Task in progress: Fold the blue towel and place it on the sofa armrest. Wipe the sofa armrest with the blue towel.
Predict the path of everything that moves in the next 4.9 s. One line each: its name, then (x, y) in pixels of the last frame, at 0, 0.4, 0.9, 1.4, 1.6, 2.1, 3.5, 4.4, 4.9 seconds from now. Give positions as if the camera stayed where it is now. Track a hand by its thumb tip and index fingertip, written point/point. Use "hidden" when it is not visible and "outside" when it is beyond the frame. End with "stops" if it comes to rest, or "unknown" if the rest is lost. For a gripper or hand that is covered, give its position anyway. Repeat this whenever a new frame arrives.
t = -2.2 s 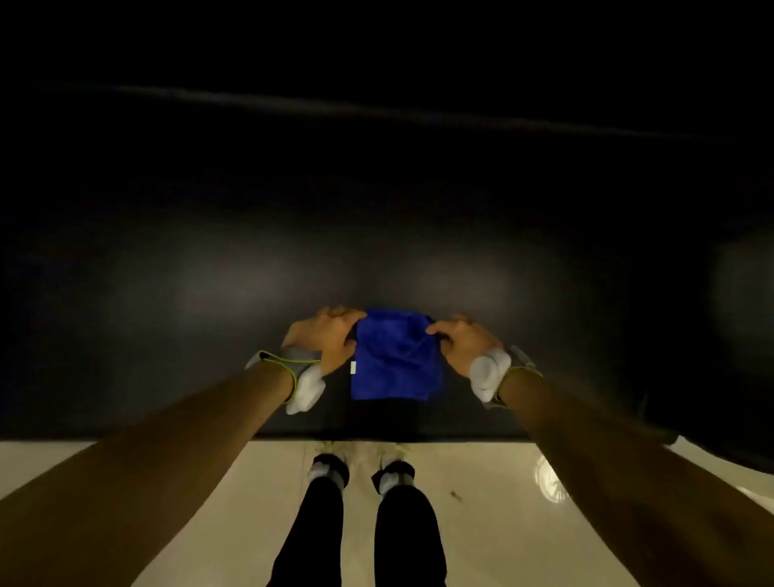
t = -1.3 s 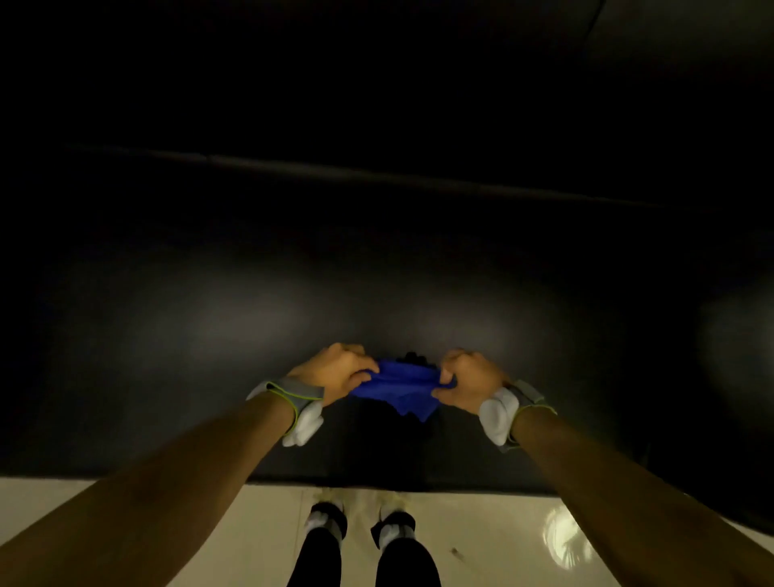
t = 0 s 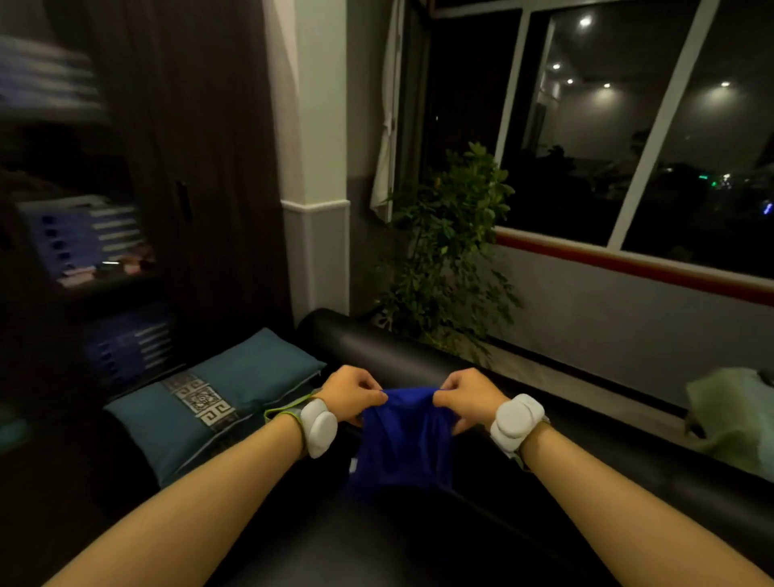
blue towel: (405, 438) (316, 417) (310, 388) (325, 377) (327, 375) (296, 383) (372, 352) (331, 335) (334, 332)
left hand: (383, 400)/(381, 399) (318, 393)/(328, 389) (316, 369)/(315, 364) (325, 369)/(325, 369) (326, 365)/(324, 372) (293, 381)/(293, 383) (359, 362)/(360, 354) (301, 374)/(288, 365) (282, 377)/(272, 366)
right hand: (436, 403)/(439, 402) (313, 392)/(328, 381) (316, 354)/(321, 349) (332, 354)/(341, 348) (334, 355)/(343, 352) (300, 363)/(306, 358) (361, 349)/(366, 327) (321, 331)/(320, 316) (327, 323)/(331, 317)

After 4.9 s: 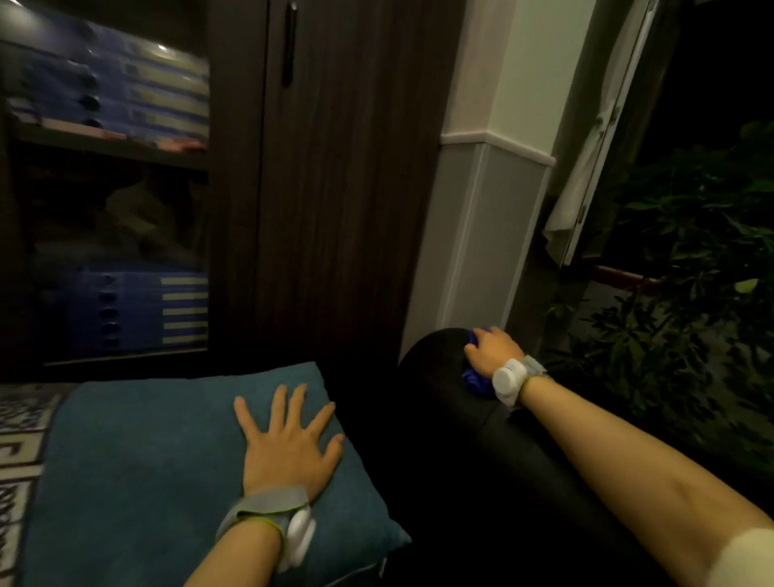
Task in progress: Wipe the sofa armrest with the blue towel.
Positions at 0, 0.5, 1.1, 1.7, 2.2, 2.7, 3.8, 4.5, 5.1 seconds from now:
blue towel: (476, 370) (476, 367) (462, 360) (430, 371) (414, 411) (396, 488) (410, 429) (426, 419) (422, 353)
left hand: (340, 430)/(332, 396) (340, 435)/(331, 399) (338, 436)/(328, 401) (336, 436)/(326, 404) (337, 441)/(327, 406) (336, 445)/(329, 411) (338, 449)/(328, 413) (341, 440)/(328, 408) (343, 429)/(320, 413)
right hand: (468, 345)/(476, 338) (466, 347)/(470, 332) (450, 343)/(451, 330) (414, 373)/(409, 343) (397, 427)/(381, 406) (386, 533)/(371, 501) (398, 452)/(383, 432) (428, 445)/(405, 414) (418, 336)/(427, 344)

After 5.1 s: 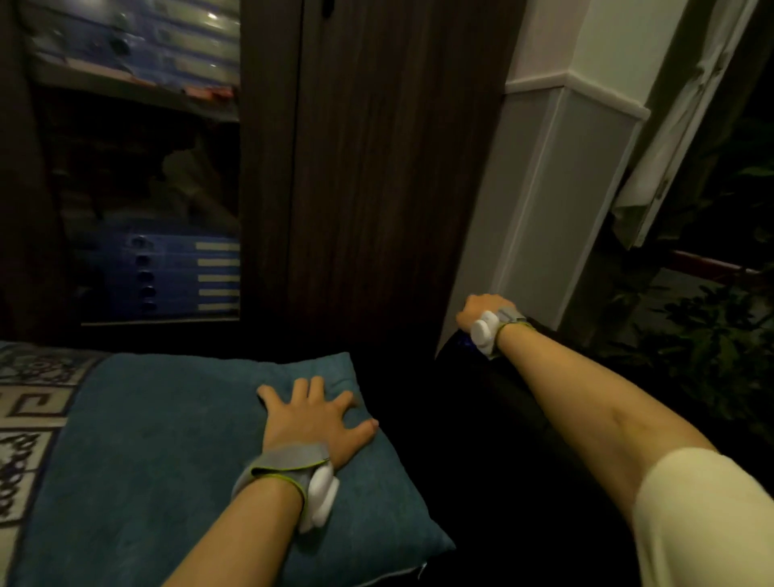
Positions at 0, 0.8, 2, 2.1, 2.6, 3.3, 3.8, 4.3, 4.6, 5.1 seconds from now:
blue towel: (467, 338) (503, 368) (651, 432) (655, 417) (523, 461) (501, 455) (496, 490) (479, 544) outside (568, 487)
left hand: (375, 419)/(350, 398) (376, 427)/(354, 401) (378, 433)/(357, 400) (386, 426)/(363, 393) (420, 541)/(401, 465) outside/(349, 470) (309, 554)/(334, 406) (309, 568)/(336, 427) (309, 568)/(336, 432) (348, 545)/(353, 415)
right hand: (463, 319)/(473, 329) (492, 345)/(483, 327) (633, 404)/(620, 364) (649, 385)/(646, 371) (518, 511)/(481, 475) (493, 498)/(468, 455) (518, 572)/(503, 552) outside/(451, 572) outside/(454, 576) (527, 499)/(497, 461)

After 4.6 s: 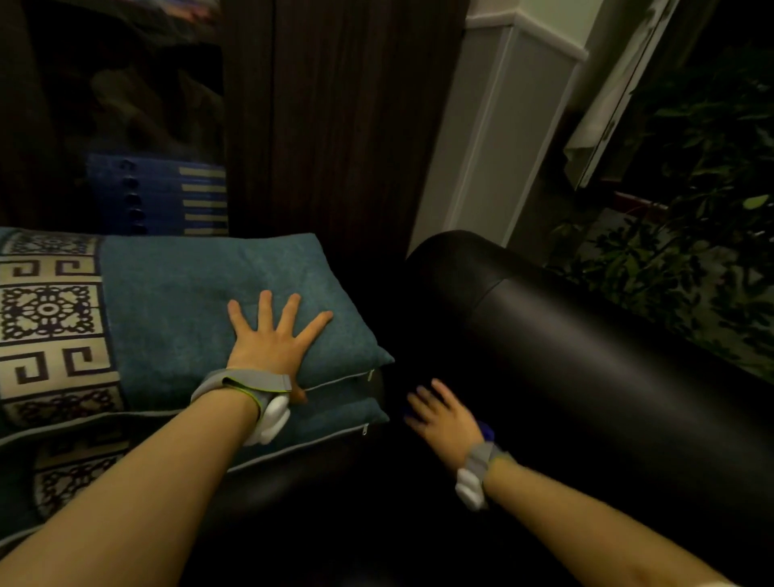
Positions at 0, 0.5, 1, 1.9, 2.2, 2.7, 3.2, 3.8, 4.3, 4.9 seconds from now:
blue towel: (460, 420) (489, 340) (558, 295) (540, 313) (562, 328) (498, 321) (507, 316) (480, 325) (568, 285) (598, 310)
left hand: (309, 393)/(324, 302) (337, 366)/(337, 285) (377, 358)/(393, 322) (416, 384)/(426, 350) (573, 326)/(542, 267) (518, 329)/(484, 299) (545, 321)/(533, 290) (500, 320)/(470, 312) (597, 293)/(580, 264) (614, 310)/(611, 283)
right hand: (432, 425)/(411, 412) (461, 349)/(442, 328) (556, 282)/(553, 274) (533, 308)/(518, 272) (563, 308)/(535, 268) (598, 296)/(574, 280) (609, 301)/(583, 290) (606, 291)/(591, 291) (612, 302)/(596, 301) (602, 306)/(594, 311)

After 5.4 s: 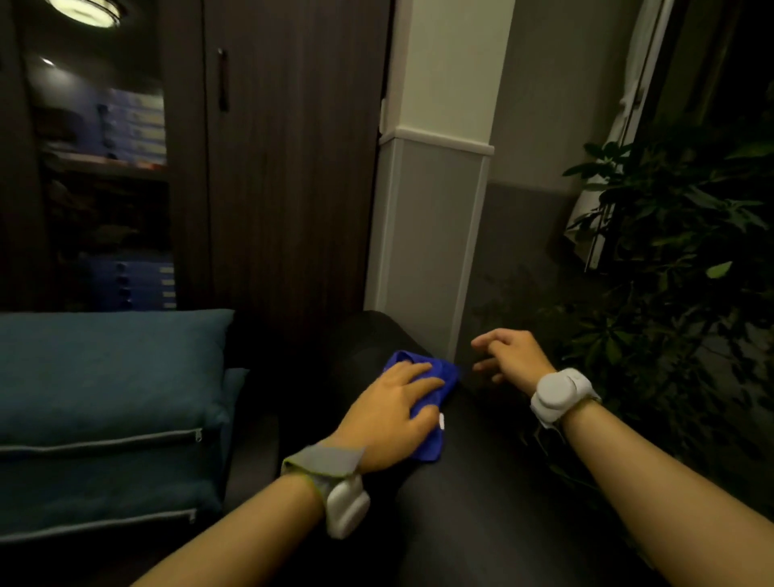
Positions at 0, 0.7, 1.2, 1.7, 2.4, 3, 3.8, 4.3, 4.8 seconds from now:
blue towel: (420, 401) (357, 438) (314, 478) (273, 585) outside outside outside outside outside
left hand: (438, 401)/(445, 368) (364, 445)/(363, 400) (323, 476)/(311, 442) outside/(281, 577) outside/(271, 586) outside outside outside outside
right hand: (493, 346)/(471, 347) (415, 378)/(399, 362) (348, 380)/(355, 357) (267, 476)/(254, 461) (236, 523)/(219, 503) (242, 509)/(225, 490) (245, 507)/(231, 489) (249, 504)/(237, 483) (255, 497)/(245, 477)

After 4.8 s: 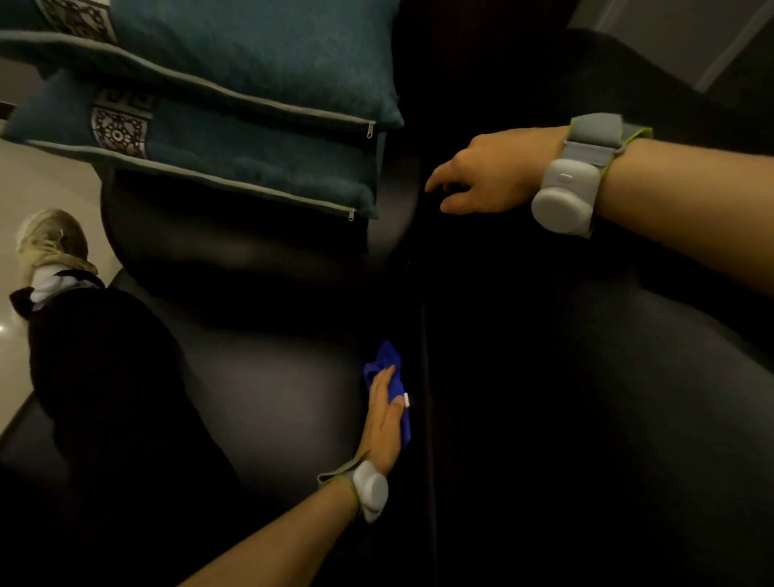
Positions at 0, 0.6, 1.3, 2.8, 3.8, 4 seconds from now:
blue towel: (389, 390) (409, 381) (471, 288) (601, 176) outside outside
left hand: (400, 394)/(395, 366) (410, 389)/(411, 356) (483, 292)/(481, 247) (620, 182)/(660, 116) outside outside
right hand: (438, 202)/(422, 184) (432, 217)/(413, 201) (455, 165)/(439, 149) (746, 116)/(702, 111) outside outside

